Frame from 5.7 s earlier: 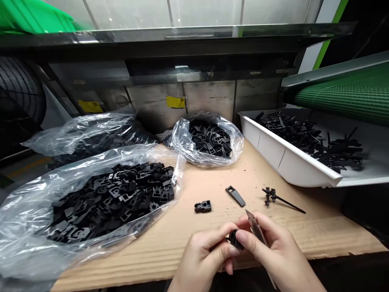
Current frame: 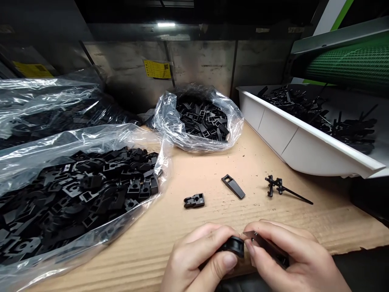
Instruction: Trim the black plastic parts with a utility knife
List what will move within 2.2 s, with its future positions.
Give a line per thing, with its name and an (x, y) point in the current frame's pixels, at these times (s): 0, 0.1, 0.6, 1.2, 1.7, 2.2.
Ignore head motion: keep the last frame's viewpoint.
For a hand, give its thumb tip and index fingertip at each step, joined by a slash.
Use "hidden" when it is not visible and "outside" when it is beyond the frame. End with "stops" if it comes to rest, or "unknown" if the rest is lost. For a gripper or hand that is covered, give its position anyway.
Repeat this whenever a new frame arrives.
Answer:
curved black plastic clip: (232, 246) (232, 245) (240, 251) (249, 257) (250, 274) (249, 280)
utility knife: (269, 247) (268, 246) (288, 245) (312, 243) (288, 234) (293, 233)
left hand: (238, 253)/(251, 256) (237, 255)/(249, 266) unknown

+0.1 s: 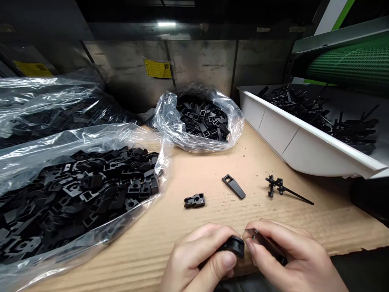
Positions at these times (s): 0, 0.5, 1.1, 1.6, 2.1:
curved black plastic clip: (233, 246) (241, 251) (249, 257) (251, 275) (250, 281)
utility knife: (269, 247) (288, 245) (313, 244) (288, 235) (294, 233)

